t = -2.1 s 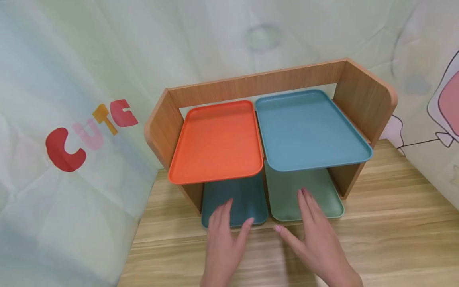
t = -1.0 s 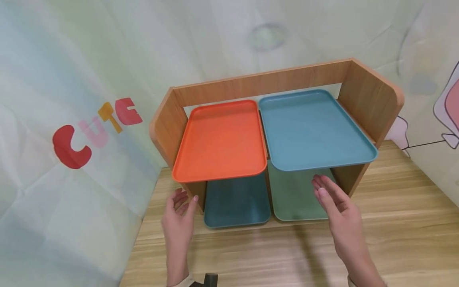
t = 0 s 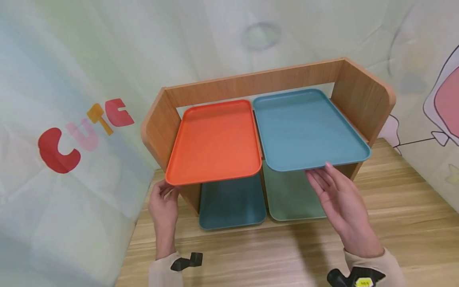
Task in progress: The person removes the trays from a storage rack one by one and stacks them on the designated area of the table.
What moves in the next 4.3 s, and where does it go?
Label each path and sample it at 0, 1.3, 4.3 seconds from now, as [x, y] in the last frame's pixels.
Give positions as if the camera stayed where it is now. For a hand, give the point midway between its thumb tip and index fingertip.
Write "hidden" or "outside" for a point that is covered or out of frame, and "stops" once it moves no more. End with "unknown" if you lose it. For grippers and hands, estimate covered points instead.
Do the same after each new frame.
light blue tray: [308, 129] [315, 137] [285, 261]
right hand: [313, 162] [320, 172] [371, 262]

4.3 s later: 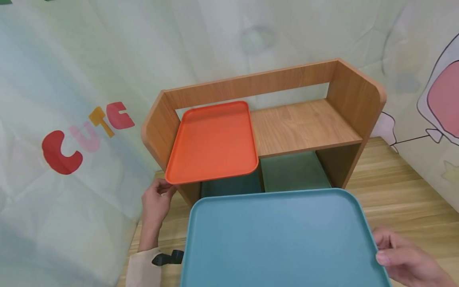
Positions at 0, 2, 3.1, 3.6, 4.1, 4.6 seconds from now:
light blue tray: [281, 255] [275, 262] hidden [272, 266] stops
right hand: [364, 255] [319, 259] unknown

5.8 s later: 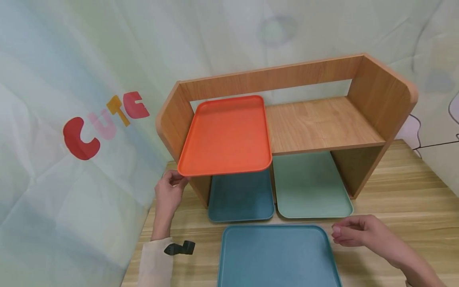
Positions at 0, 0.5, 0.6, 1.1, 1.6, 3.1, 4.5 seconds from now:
right hand: [325, 228] [315, 208] [313, 206] [300, 193] [282, 182] [255, 163] [267, 164]

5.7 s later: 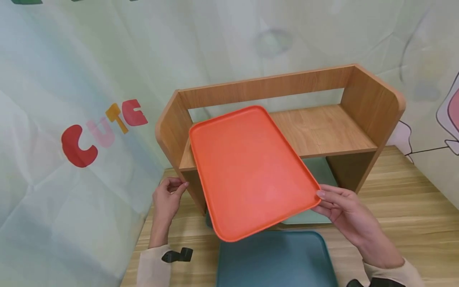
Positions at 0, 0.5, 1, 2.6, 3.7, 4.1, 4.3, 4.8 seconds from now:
orange tray: [251, 171] [250, 188] [246, 211] [266, 265] [271, 270] [272, 271] stops
right hand: [305, 189] [315, 194] [318, 202] [317, 228] [307, 234] stops

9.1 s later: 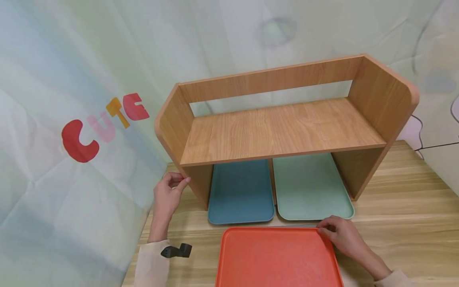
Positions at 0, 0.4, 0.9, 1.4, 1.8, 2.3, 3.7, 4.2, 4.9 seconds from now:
right hand: [307, 227] [307, 227] [308, 226] [309, 227] [310, 226] [317, 224] unknown

